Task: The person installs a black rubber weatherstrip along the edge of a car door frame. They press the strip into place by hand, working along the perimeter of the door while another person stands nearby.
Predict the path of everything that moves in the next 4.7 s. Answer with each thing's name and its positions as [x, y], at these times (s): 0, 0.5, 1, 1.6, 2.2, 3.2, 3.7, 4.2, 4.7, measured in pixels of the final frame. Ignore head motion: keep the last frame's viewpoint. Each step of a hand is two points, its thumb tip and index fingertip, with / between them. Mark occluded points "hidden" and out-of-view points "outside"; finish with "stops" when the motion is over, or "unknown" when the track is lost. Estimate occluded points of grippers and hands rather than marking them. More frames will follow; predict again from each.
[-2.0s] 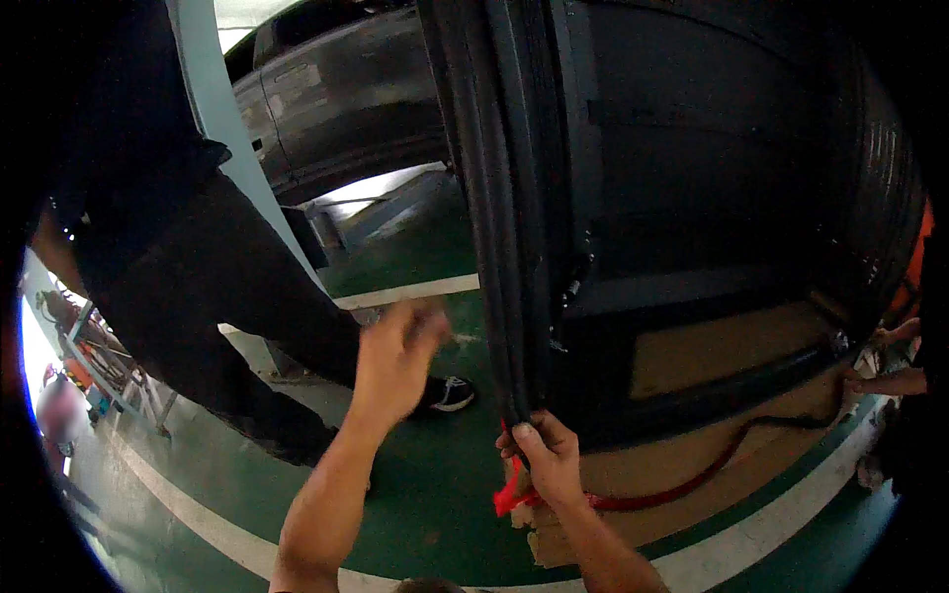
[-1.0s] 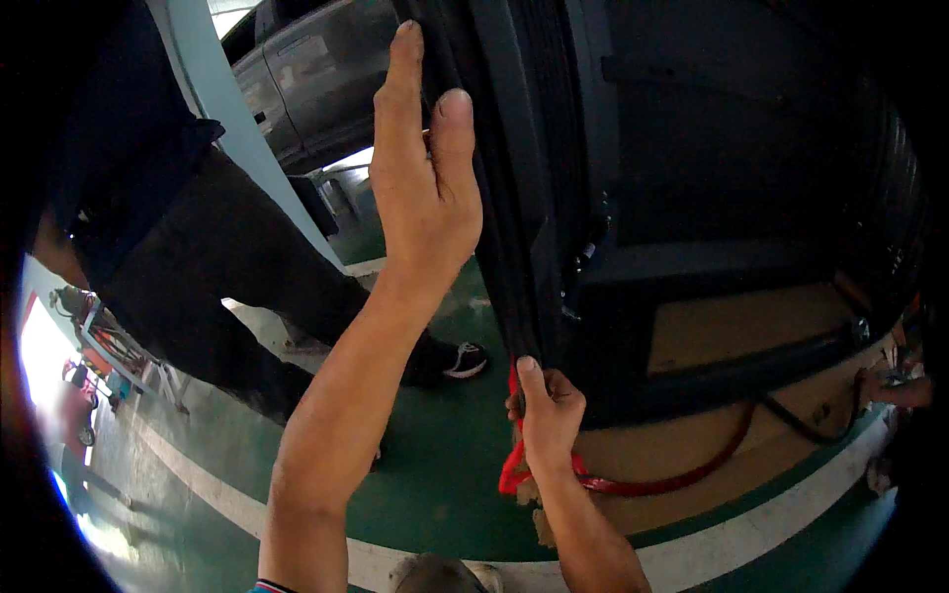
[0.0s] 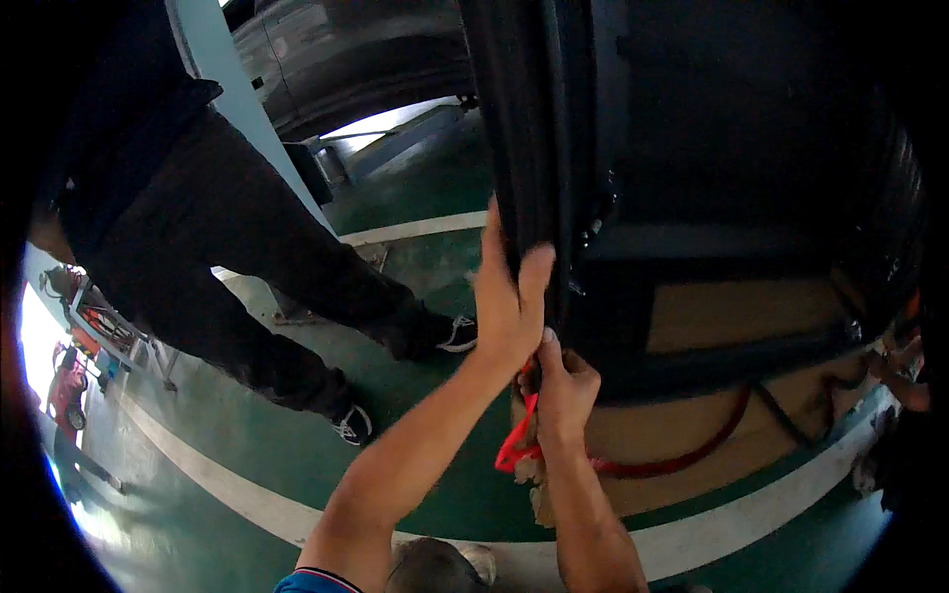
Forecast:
black rubber weatherstrip: [552, 311] [546, 315] [548, 328] [570, 396] [571, 399] [541, 397] [544, 379] [544, 372] [537, 367]
red adhesive backing film: [512, 451] [512, 451] [512, 451] [512, 451] [528, 438] [513, 441] stops
left hand: [544, 250]/[492, 197] outside [559, 207]/[515, 162] [536, 384]/[517, 354] [520, 440]/[518, 436] [494, 450]/[491, 441] [531, 347]/[516, 345] [530, 349]/[512, 340] [558, 226]/[522, 182]
right hand: [546, 331]/[536, 364] [548, 338]/[544, 372] [551, 345]/[546, 372] [572, 414]/[561, 409] [572, 415]/[559, 416] [537, 411]/[535, 417] [542, 400]/[542, 411] [540, 389]/[542, 407] [548, 390]/[552, 410]

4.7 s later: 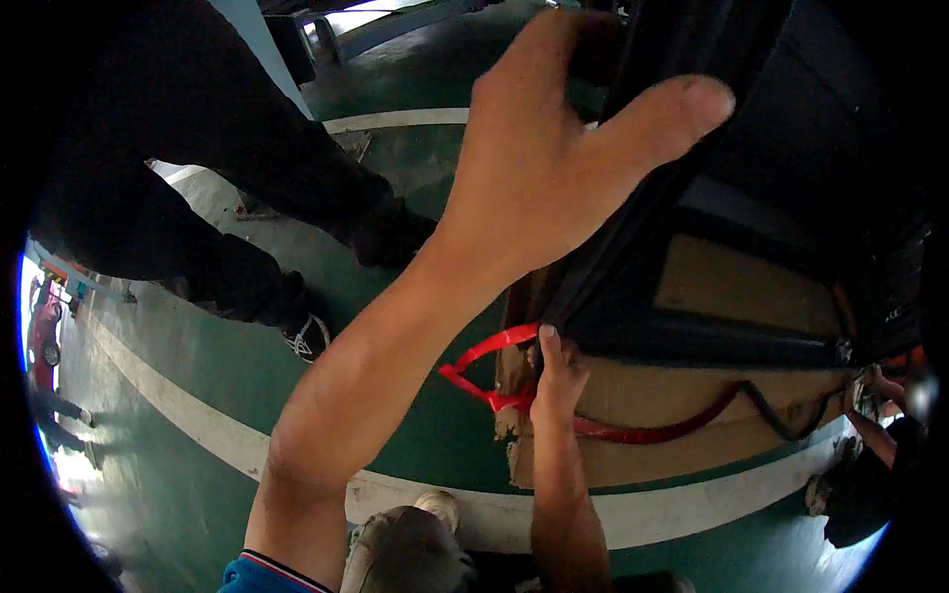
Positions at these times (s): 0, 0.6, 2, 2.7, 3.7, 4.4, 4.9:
black rubber weatherstrip: [560, 311] [567, 299] [552, 359] [542, 372] [541, 382] [536, 377] [532, 363]
red adhesive backing film: [482, 391] [482, 391] [482, 391] [482, 391] [527, 409] [506, 420] [499, 410]
left hand: [708, 113]/[626, 34] [577, 314]/[546, 257] [557, 329]/[533, 290] [548, 331]/[525, 298] [520, 363]/[511, 363] [516, 409]/[495, 389] [559, 223]/[512, 138]
right hand: [548, 330]/[550, 354] [550, 331]/[546, 341] [578, 539]/[574, 534] [557, 363]/[538, 364] [553, 404]/[548, 419] [544, 399]/[544, 399] [529, 397]/[538, 397]

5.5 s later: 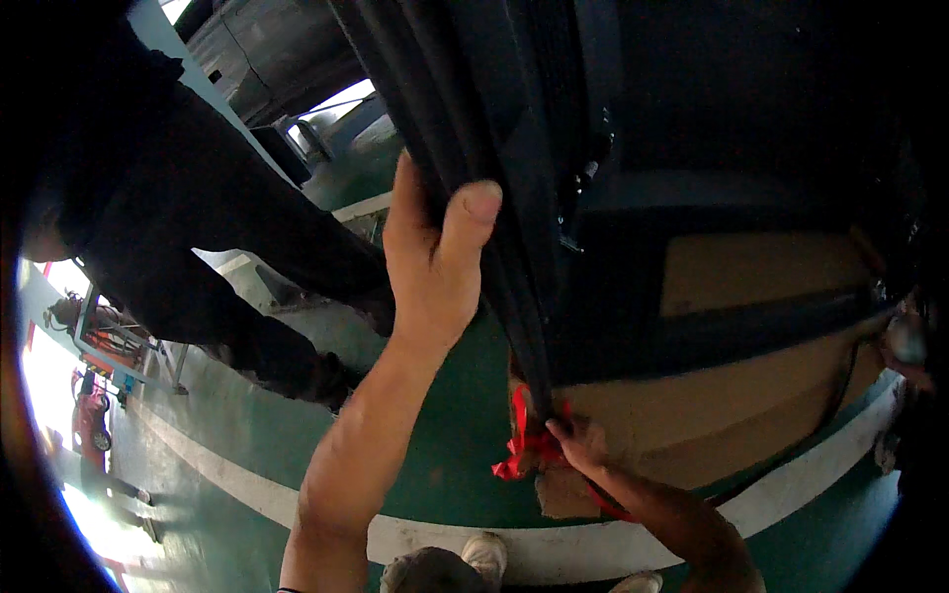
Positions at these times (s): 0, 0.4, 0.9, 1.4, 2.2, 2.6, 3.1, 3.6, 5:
left hand: [489, 182]/[452, 134] [524, 281]/[477, 230] [532, 316]/[494, 262] [535, 348]/[509, 302] [542, 371]/[525, 332] [548, 369]/[531, 338] [553, 374]/[533, 334] [555, 362]/[534, 325] [538, 419]/[522, 407]
right hand: [546, 426]/[557, 423] [547, 425]/[557, 422] [549, 424]/[556, 427] [551, 415]/[559, 419] [547, 399]/[555, 405] [546, 400]/[555, 407] [553, 401]/[564, 403] [555, 400]/[565, 404] [552, 400]/[563, 395]

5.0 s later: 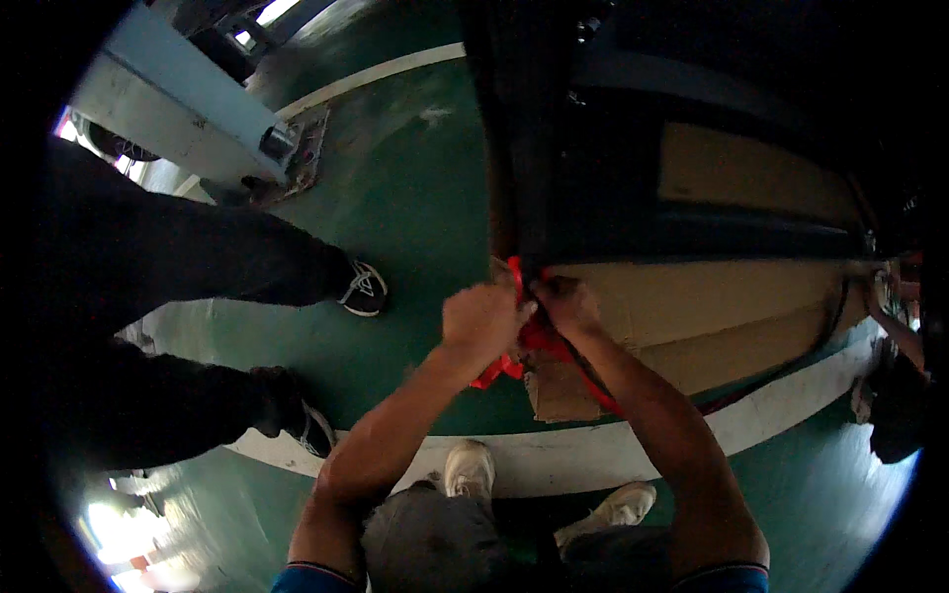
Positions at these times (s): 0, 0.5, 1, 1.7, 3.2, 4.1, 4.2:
red adhesive backing film: [512, 353] [527, 339] stops
left hand: [523, 306]/[502, 292] [546, 178]/[495, 141] [536, 224]/[502, 190] [518, 250]/[495, 225] [531, 261]/[507, 237] [521, 262]/[501, 236] [521, 263]/[501, 238]
right hand: [533, 286]/[544, 281] [529, 282]/[540, 282] [529, 283]/[542, 280] [533, 269]/[532, 270] [529, 267]/[537, 264] [541, 292]/[534, 302] [541, 291]/[533, 301]

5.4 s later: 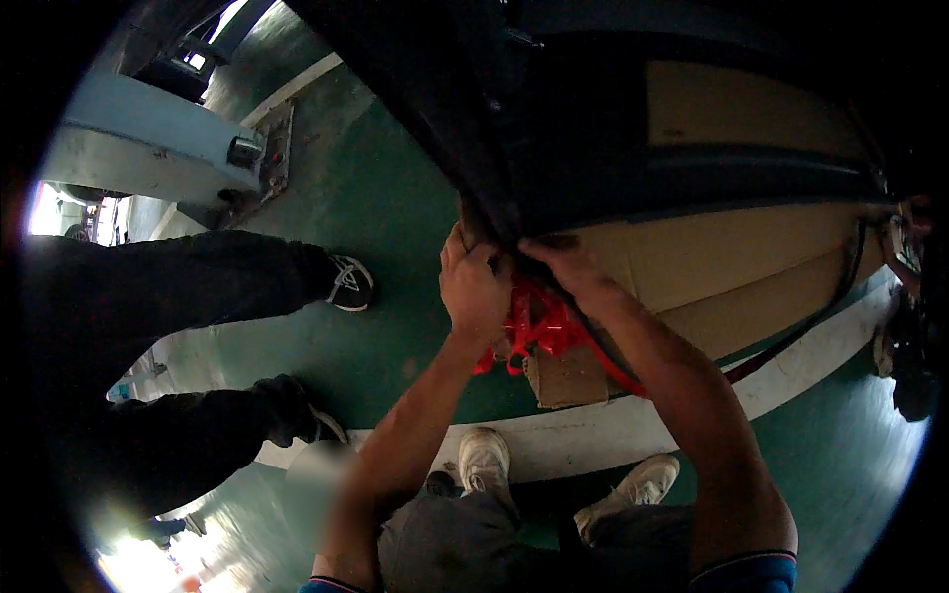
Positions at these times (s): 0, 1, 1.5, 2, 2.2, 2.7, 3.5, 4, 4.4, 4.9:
black rubber weatherstrip: [517, 252] [509, 235] [508, 233] [510, 231] [522, 254] [541, 265] [547, 261] [539, 254] [551, 259] [556, 253]
red adhesive backing film: [531, 329] [484, 345] [534, 341] [534, 341] [534, 341] [534, 341] [534, 341] [534, 341] [505, 345] [517, 342]
left hand: [504, 261]/[496, 249] [546, 349]/[544, 335] [503, 241]/[477, 225] [506, 240]/[484, 215] [506, 240]/[484, 218] [506, 242]/[485, 216] [503, 245]/[477, 224] [508, 255]/[466, 234] [566, 296]/[545, 280] [607, 329]/[598, 314]
right hand: [521, 244]/[521, 233] [515, 241]/[526, 242] [517, 240]/[524, 247] [520, 240]/[526, 249] [534, 250]/[534, 252] [563, 279]/[560, 295] [552, 274]/[562, 265] [563, 271]/[572, 260] [564, 268]/[563, 248] [568, 263]/[571, 250]

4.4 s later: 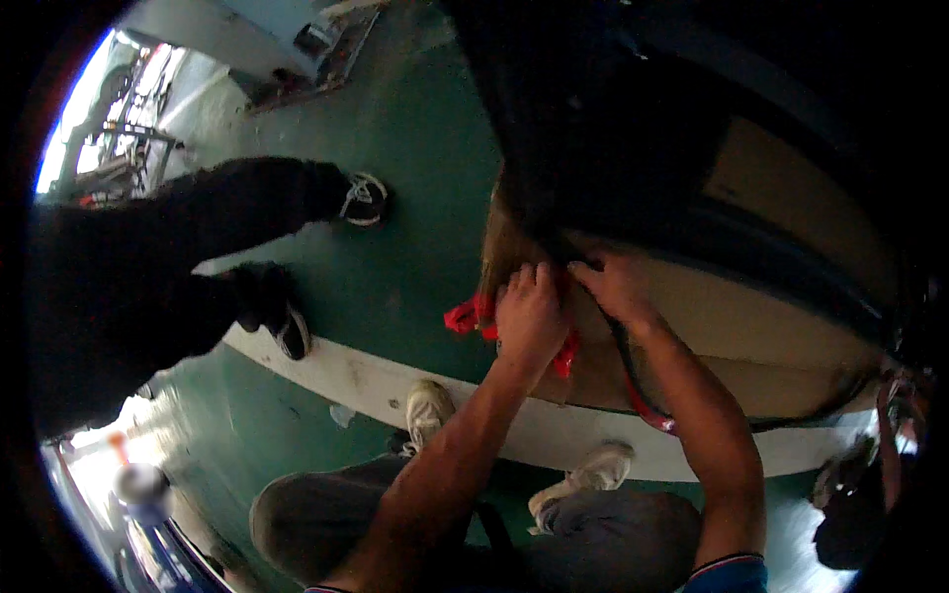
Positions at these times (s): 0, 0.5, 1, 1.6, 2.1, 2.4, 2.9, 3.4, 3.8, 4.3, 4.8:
black rubber weatherstrip: [564, 252] [571, 248] [575, 249] [584, 262] [587, 274] [590, 274] [594, 272] [589, 273] [587, 281] [599, 253] [597, 245]
red adhesive backing film: [486, 316] [499, 317] [536, 344] [525, 332] [522, 329] [518, 327] [551, 347] stops
left hand: [562, 293]/[550, 271] [587, 341]/[585, 322] [627, 382]/[614, 378] [608, 304]/[607, 300] [605, 300]/[608, 294] [598, 302]/[602, 293] [539, 242]/[529, 236] [538, 235]/[524, 225] [541, 229]/[522, 230] stops
right hand: [572, 266]/[580, 247] [578, 263]/[586, 252] [572, 263]/[589, 246] [592, 259]/[603, 242] [614, 295]/[611, 296] [609, 292]/[615, 293] [610, 290]/[624, 283] [607, 293]/[618, 284] [606, 299]/[614, 296] [616, 270]/[628, 261] [618, 259]/[633, 252]

